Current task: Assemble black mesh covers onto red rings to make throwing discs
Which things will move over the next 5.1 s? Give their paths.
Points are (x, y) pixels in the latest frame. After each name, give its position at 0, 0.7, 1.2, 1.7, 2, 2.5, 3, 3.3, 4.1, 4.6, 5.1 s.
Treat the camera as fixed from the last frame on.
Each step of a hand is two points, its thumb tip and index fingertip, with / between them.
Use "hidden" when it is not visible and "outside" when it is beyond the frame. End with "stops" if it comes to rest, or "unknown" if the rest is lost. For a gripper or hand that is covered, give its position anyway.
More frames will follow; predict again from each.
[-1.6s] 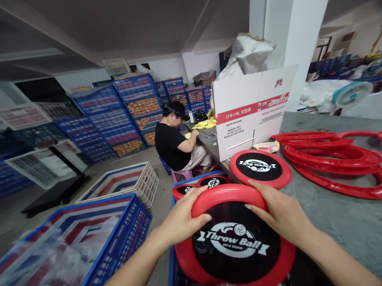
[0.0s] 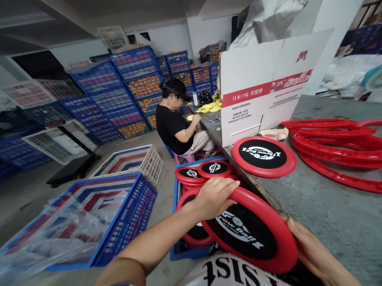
red two-ring throwing disc with black mesh: (246, 229) (226, 221) (219, 215) (225, 214) (230, 213) (231, 209) (250, 177) (264, 172) (256, 189) (249, 184) (242, 203)
left hand: (237, 203)/(240, 182) (215, 194)/(215, 179) (199, 194)/(196, 179) (205, 190)/(200, 175) (206, 189)/(202, 175) (206, 184)/(205, 168) (214, 164)/(222, 144) (224, 175)/(233, 158) (223, 167)/(218, 149) (217, 165)/(211, 149) (219, 192)/(216, 177)
right hand: (283, 214)/(265, 217) (256, 193)/(241, 205) (254, 205)/(237, 208) unknown

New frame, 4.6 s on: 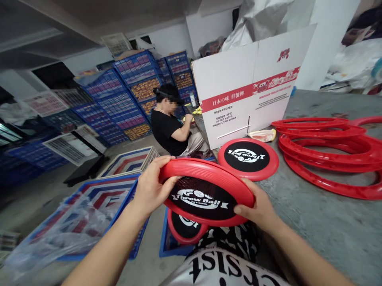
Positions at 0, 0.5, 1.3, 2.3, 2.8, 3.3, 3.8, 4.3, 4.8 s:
red two-ring throwing disc with black mesh: (205, 193) (203, 209) (183, 200) (181, 196) (182, 187) (178, 190) (173, 181) (176, 178) (175, 175)
left hand: (178, 174)/(172, 159) (178, 200)/(183, 184) (175, 175)/(182, 179) (179, 176)/(179, 179) (172, 177)/(175, 176) (170, 181)/(170, 179) (163, 184)/(167, 175) (171, 188)/(170, 178) (172, 191)/(169, 179)
right hand: (234, 204)/(229, 184) (223, 205)/(223, 188) (196, 192)/(196, 181) (179, 203)/(185, 198) (182, 181)/(190, 180) (182, 192)/(189, 186) (183, 200)/(189, 186) (188, 210)/(191, 194) (190, 212)/(192, 196)

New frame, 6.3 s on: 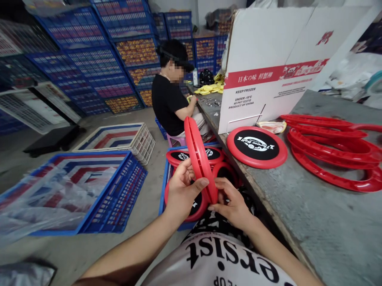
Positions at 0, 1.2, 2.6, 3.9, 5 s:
red two-ring throwing disc with black mesh: (200, 161) (209, 153) (215, 208) (232, 220) (240, 225)
left hand: (211, 179)/(201, 161) (216, 174)/(203, 158) (201, 189)/(210, 182) (207, 230)/(226, 202) (221, 238)/(236, 208)
right hand: (207, 209)/(210, 188) (206, 197)/(204, 185) (242, 192)/(243, 183) (256, 229)/(259, 219) (261, 234)/(271, 223)

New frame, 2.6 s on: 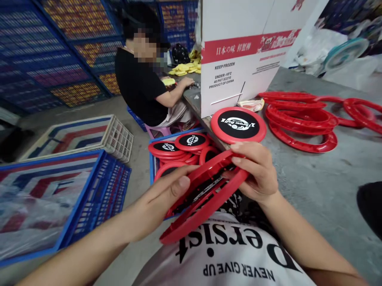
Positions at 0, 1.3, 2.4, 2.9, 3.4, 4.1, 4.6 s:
red two-ring throwing disc with black mesh: (206, 193) (225, 200) (232, 203) (232, 209) (237, 212) (242, 217) (245, 218)
left hand: (189, 177)/(198, 167) (200, 216)/(216, 184) (216, 222)/(227, 189) (230, 258)/(232, 195) (225, 250)/(240, 201) (244, 264)/(246, 204) outside/(249, 200)
right hand: (231, 172)/(233, 162) (248, 203)/(250, 194) (252, 205)/(261, 195) (257, 208)/(265, 196) (260, 209)/(273, 204) (272, 221)/(286, 211) (270, 216)/(283, 208)

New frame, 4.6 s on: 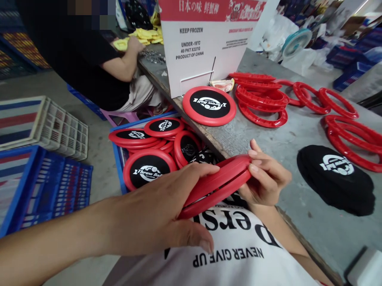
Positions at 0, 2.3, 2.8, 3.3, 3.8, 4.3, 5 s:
red two-ring throwing disc with black mesh: (214, 185) (221, 194) (221, 190) (218, 187) (223, 180) (223, 182) (227, 175)
right hand: (237, 180)/(246, 169) (237, 199)/(217, 185) (236, 189)/(216, 180) (237, 210)/(220, 174) (236, 199)/(225, 168) (229, 195)/(227, 175) (240, 178)/(246, 178)

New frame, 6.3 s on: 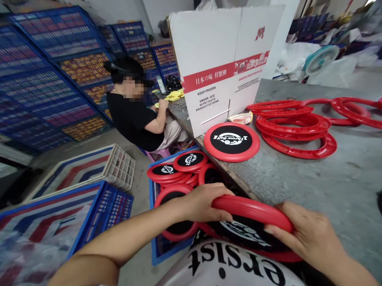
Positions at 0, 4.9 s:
red two-ring throwing disc with black mesh: (248, 228) (214, 188)
left hand: (237, 225)/(236, 200) (213, 203)/(209, 188)

